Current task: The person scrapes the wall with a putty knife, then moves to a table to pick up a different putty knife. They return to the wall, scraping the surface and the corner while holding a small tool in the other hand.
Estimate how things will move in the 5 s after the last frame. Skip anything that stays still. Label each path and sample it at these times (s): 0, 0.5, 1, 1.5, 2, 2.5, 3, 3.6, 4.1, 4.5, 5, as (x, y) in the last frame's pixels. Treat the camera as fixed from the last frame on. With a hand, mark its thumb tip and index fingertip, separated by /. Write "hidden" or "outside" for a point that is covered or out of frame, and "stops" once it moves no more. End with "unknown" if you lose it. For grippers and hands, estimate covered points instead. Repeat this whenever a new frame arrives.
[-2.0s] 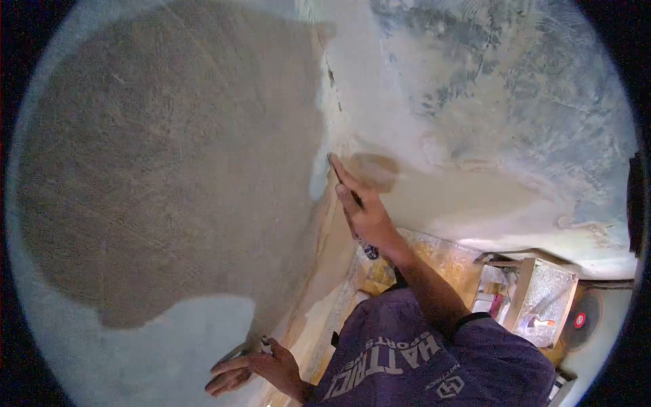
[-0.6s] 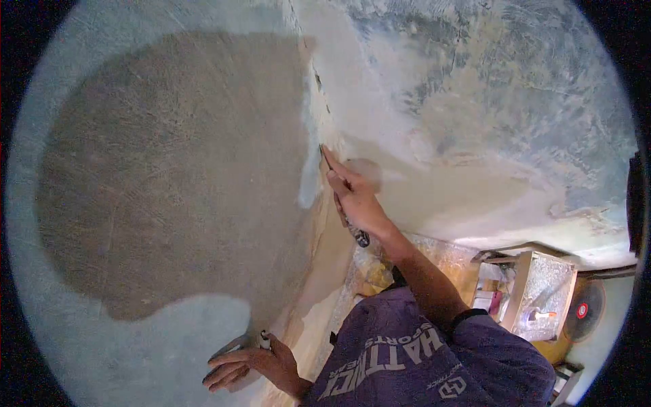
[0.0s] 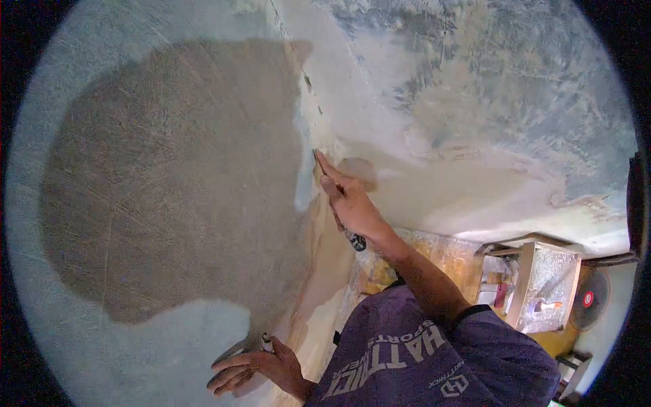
narrow putty knife with paint-speckled black handle: (339, 206) (335, 204) (336, 191) (338, 205) (342, 198) (345, 234) (365, 213) (341, 198) (338, 199) (354, 189) (392, 242)
wide scraper with black-and-white handle: (267, 343) (266, 343) (266, 343) (266, 341) (264, 340) (266, 339) (271, 344) (270, 341) (269, 338) (274, 343) (293, 380)
left hand: (274, 340)/(235, 351) (275, 339)/(236, 348) (275, 338)/(244, 346) (273, 335)/(241, 344) (272, 338)/(224, 355) (274, 335)/(233, 347) (272, 343)/(220, 355) (277, 339)/(241, 344) (272, 334)/(236, 338) (278, 339)/(226, 343) (286, 364)/(264, 350)
right hand: (322, 179)/(320, 155) (321, 178)/(319, 153) (325, 167)/(324, 138) (323, 184)/(321, 149) (324, 174)/(324, 144) (324, 223)/(315, 193) (361, 196)/(349, 187) (327, 177)/(318, 156) (327, 178)/(318, 152) (339, 176)/(330, 153) (389, 252)/(385, 241)

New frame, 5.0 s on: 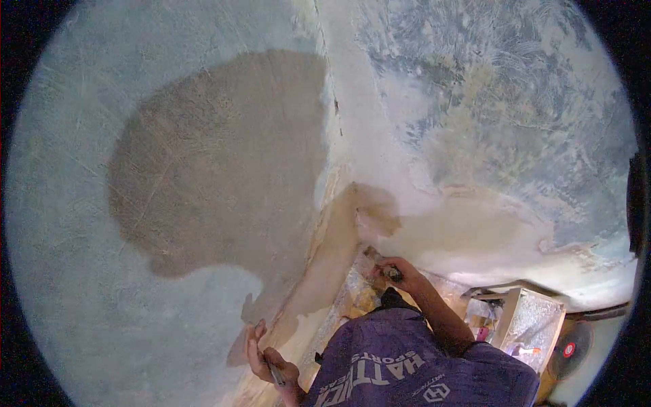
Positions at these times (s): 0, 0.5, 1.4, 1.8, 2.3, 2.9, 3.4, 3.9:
narrow putty knife with paint-speckled black handle: (384, 265) (372, 221) (350, 188) (352, 189) (346, 198) (342, 200) (350, 172) (357, 252)
wide scraper with black-and-white handle: (271, 367) (247, 358) (244, 341) (245, 340) (248, 341) (250, 344) (249, 338) (251, 381)
left hand: (267, 350)/(249, 333) (233, 348)/(203, 343) (240, 329)/(198, 331) (242, 326)/(201, 328) (245, 324)/(204, 323) (250, 330)/(210, 325) (248, 335)/(202, 327) (247, 373)/(216, 368)
right hand: (379, 273)/(377, 262) (365, 217)/(364, 198) (342, 193)/(343, 168) (344, 191)/(344, 169) (333, 195)/(335, 171) (334, 182)/(338, 152) (336, 173)/(338, 142) (353, 261)/(357, 245)

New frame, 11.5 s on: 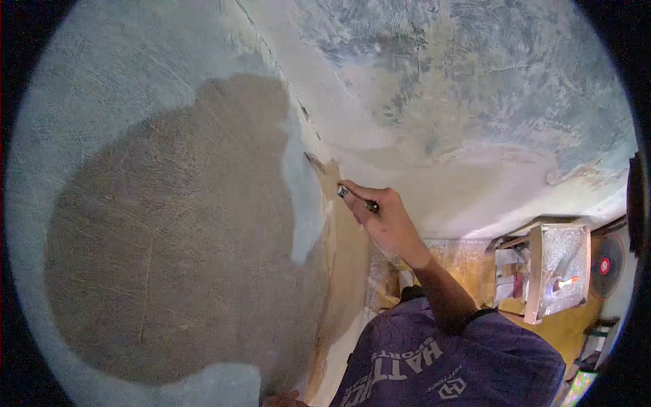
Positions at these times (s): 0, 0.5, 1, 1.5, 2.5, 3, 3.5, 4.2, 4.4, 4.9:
narrow putty knife with paint-speckled black handle: (343, 189) (347, 197) (366, 230) (354, 169) (356, 168) (350, 153) (358, 157) (355, 173) (353, 182) (344, 189)
wide scraper with black-and-white handle: hidden hidden (264, 398) (259, 386) (265, 387) (267, 376) (267, 376) (263, 386) (264, 381) (265, 378)
right hand: (350, 199)/(346, 184) (353, 209)/(350, 195) (372, 245)/(368, 222) (360, 190)/(362, 166) (368, 185)/(360, 163) (360, 169)/(355, 145) (363, 169)/(361, 148) (370, 187)/(363, 168) (365, 200)/(358, 176) (361, 208)/(350, 181)

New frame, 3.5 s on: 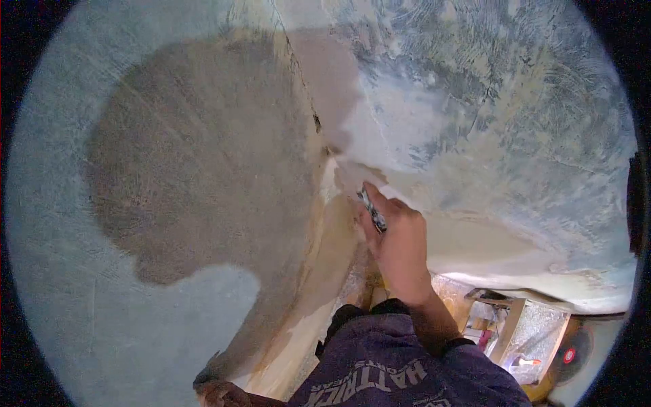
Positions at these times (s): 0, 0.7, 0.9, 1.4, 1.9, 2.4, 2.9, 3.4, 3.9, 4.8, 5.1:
narrow putty knife with paint-speckled black handle: (362, 194) (352, 212) (347, 220) (334, 228) (336, 208) (336, 211) (340, 213) (337, 210) (340, 201) (336, 196) (336, 193)
left hand: (228, 398)/(216, 387) (211, 392)/(208, 385) (217, 400)/(211, 386) outside/(216, 388) (204, 406)/(194, 386) (228, 403)/(216, 393) (227, 401)/(217, 393) (223, 391)/(213, 387) (231, 390)/(224, 389) (229, 395)/(224, 391) (228, 397)/(223, 391)
right hand: (363, 211)/(369, 185) (363, 234)/(363, 210) (354, 243)/(355, 215) (345, 254)/(342, 221) (340, 236)/(344, 203) (342, 240)/(342, 207) (344, 239)/(343, 210) (342, 233)/(338, 203) (339, 231)/(339, 197) (337, 225)/(337, 192) (340, 223)/(340, 188)

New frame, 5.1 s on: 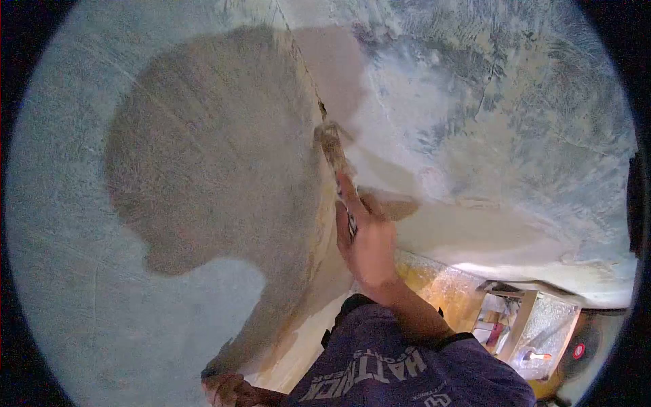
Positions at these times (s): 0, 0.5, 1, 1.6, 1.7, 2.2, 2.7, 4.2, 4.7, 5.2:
narrow putty knife with paint-speckled black handle: (341, 181) (337, 201) (343, 229) (325, 301) (325, 310) (357, 288) (334, 215) (337, 226) (331, 212) (327, 218)
wide scraper with black-and-white handle: (213, 372) (209, 375) (209, 377) (217, 399) (220, 406) outside hidden (200, 400) stops
left hand: (233, 391)/(229, 385) (234, 396)/(227, 389) (238, 402)/(231, 394) outside/(223, 404) outside/(225, 406) outside outside/(224, 401) (201, 380)/(207, 397) (202, 380)/(208, 398) (201, 380)/(205, 393)
right hand: (345, 211)/(345, 176) (339, 225)/(339, 192) (347, 262)/(342, 223) (330, 326)/(323, 292) (333, 331)/(327, 303) (354, 314)/(363, 290) (333, 243)/(340, 212) (337, 248)/(346, 220) (334, 234)/(341, 205) (329, 243)/(336, 212)

